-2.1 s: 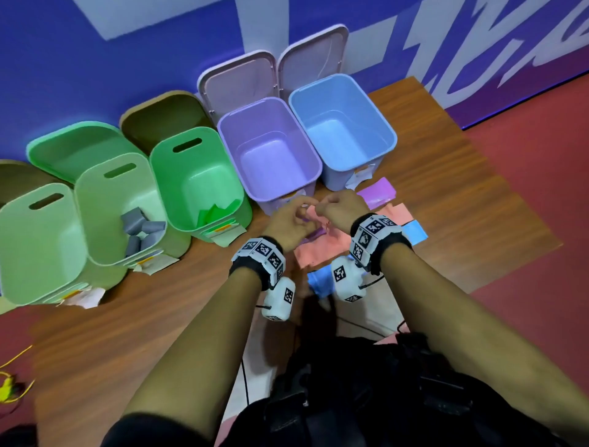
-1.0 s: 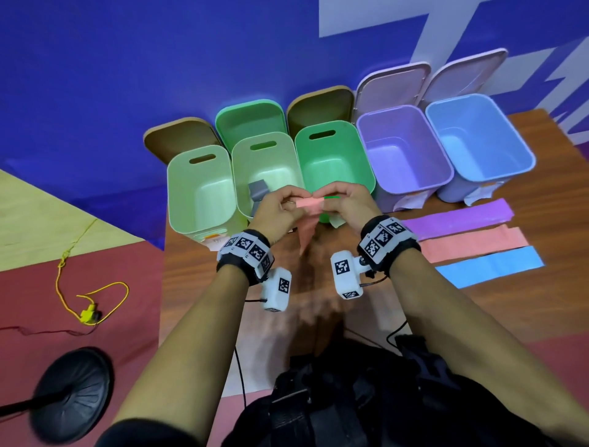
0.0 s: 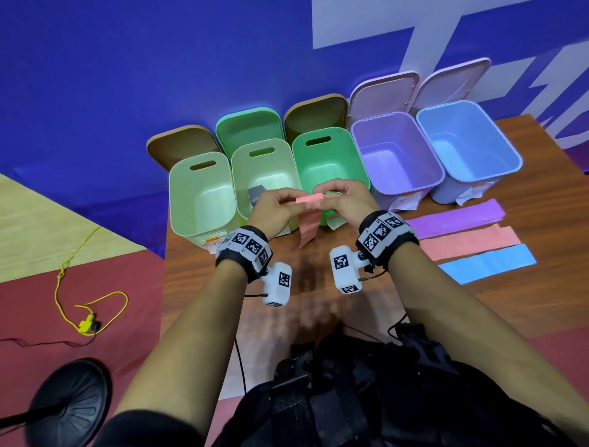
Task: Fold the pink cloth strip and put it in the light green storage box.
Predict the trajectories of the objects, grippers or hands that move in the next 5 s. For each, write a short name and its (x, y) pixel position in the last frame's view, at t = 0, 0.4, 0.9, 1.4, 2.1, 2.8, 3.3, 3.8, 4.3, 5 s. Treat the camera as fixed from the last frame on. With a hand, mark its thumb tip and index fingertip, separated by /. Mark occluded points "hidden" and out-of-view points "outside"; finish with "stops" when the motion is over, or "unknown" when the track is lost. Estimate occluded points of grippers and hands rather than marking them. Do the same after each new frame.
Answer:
pink cloth strip: (309, 217) (313, 220) (308, 221) (312, 217) (311, 218) (314, 219) (309, 203) (310, 216) (308, 211) (308, 210)
left hand: (309, 207)/(307, 199) (307, 197)/(309, 191) (304, 192)/(305, 190) (310, 200)/(312, 191) (309, 197)/(312, 192) (313, 205)/(311, 194) (309, 204)/(306, 188) (304, 192)/(305, 190) (299, 190)/(301, 192) (306, 194)/(306, 191)
right hand: (313, 207)/(313, 194) (316, 201)/(315, 192) (314, 196)/(317, 198) (314, 196)/(317, 194) (314, 199)/(316, 193) (319, 190)/(320, 191) (316, 193)/(317, 189) (314, 191)/(316, 189) stops

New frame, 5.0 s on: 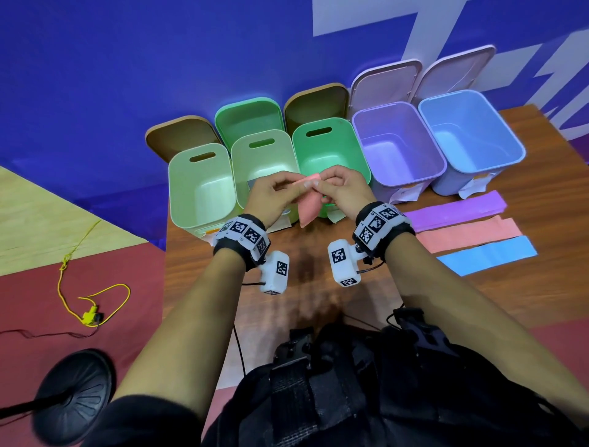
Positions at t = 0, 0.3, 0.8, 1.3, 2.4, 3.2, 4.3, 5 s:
pink cloth strip: (308, 201) (310, 196) (310, 195) (308, 198) (305, 184) (268, 188) (215, 215) hidden
left hand: (305, 185)/(305, 183) (305, 185)/(305, 176) (307, 186)/(306, 180) (308, 190)/(307, 180) (306, 190)/(303, 183) (266, 196)/(262, 186) (207, 215)/(207, 207) (263, 212)/(267, 209)
right hand: (312, 182)/(318, 182) (314, 187)/(314, 174) (317, 179)/(320, 185) (317, 177)/(316, 189) (313, 185)/(314, 179) (276, 194)/(274, 185) (223, 212)/(219, 204) (284, 207)/(276, 205)

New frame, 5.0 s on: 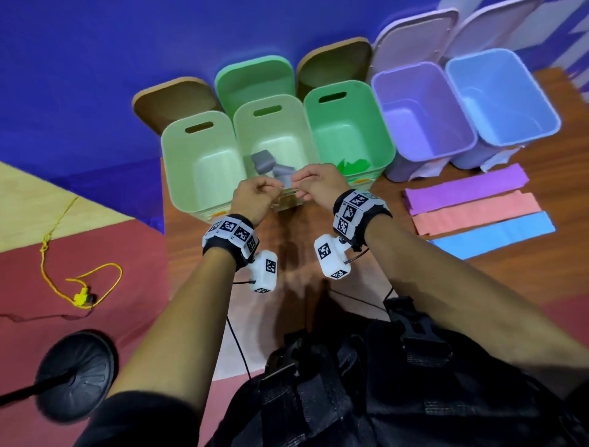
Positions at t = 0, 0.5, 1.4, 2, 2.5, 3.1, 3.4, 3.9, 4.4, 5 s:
pink cloth strip: (472, 213) (472, 213) (478, 214) (463, 210) (351, 202) (312, 184) (322, 181) (319, 187) (325, 182) (332, 179)
left hand: (279, 193)/(285, 190) (397, 209)/(406, 207) (420, 225)/(421, 218) (409, 202)/(417, 196) (341, 182)/(347, 179) (316, 154)/(319, 157) (317, 150)/(320, 150) (319, 160)/(322, 154) (324, 170)/(322, 159) (325, 161)/(327, 156)
right hand: (304, 187)/(296, 185) (421, 205)/(419, 202) (432, 231)/(427, 221) (414, 203)/(411, 194) (354, 178)/(358, 182) (329, 152)/(328, 154) (331, 151)/(329, 151) (329, 161)/(330, 155) (333, 166)/(330, 157) (336, 158)/(335, 157)

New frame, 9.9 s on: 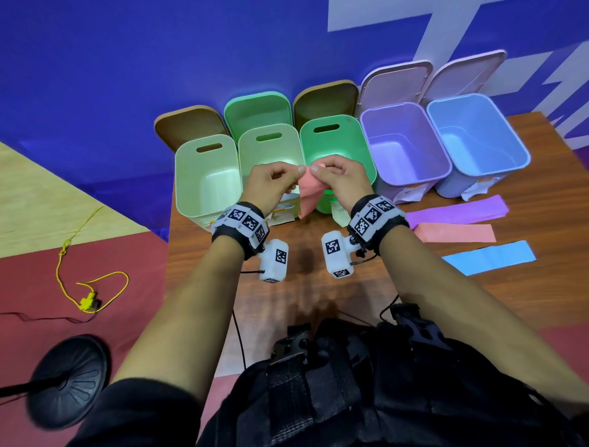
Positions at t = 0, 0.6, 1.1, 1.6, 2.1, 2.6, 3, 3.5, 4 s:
pink cloth strip: (310, 190) (316, 187) (315, 183) (317, 182) (319, 181) (317, 176) (316, 171) (314, 172) (309, 166)
left hand: (302, 171)/(302, 174) (306, 177)/(303, 167) (304, 173)/(302, 166) (303, 171)/(301, 163) (303, 171)/(303, 168) (303, 175)/(301, 169) (297, 167)/(301, 176) (301, 182)/(305, 167) (294, 175)/(303, 156)
right hand: (312, 170)/(313, 168) (314, 165)/(314, 171) (314, 167)/(314, 165) (313, 162)/(314, 163) (314, 163)/(317, 157) (312, 167)/(317, 164) (317, 174)/(318, 164) (315, 173)/(320, 160) (314, 167)/(314, 154)

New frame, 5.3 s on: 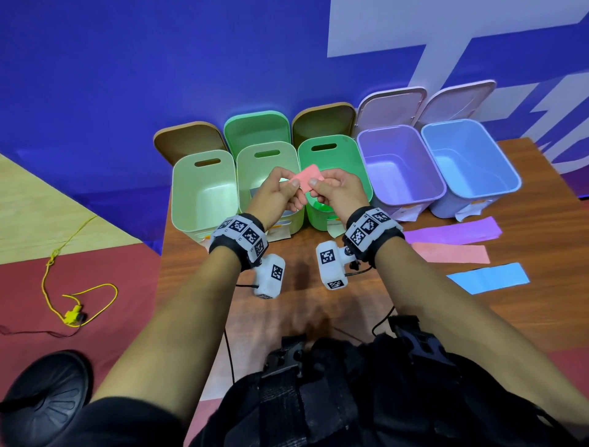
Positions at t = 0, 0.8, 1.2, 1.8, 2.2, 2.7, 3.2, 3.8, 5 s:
pink cloth strip: (308, 178) (306, 187) (299, 191) (263, 195) (231, 203) (219, 217) (220, 222) (220, 222) hidden
left hand: (295, 182)/(295, 183) (293, 180)/(302, 190) (296, 195)/(298, 192) (255, 199)/(255, 192) (220, 206)/(219, 200) (207, 216)/(209, 211) (207, 214)/(214, 213) (313, 211)/(321, 212) (405, 258)/(408, 251)
right hand: (312, 183)/(316, 179) (307, 186)/(311, 185) (305, 190)/(308, 191) (267, 197)/(266, 190) (236, 208)/(236, 197) (223, 220)/(220, 210) (234, 214)/(226, 213) (334, 217)/(330, 213) (407, 252)/(411, 249)

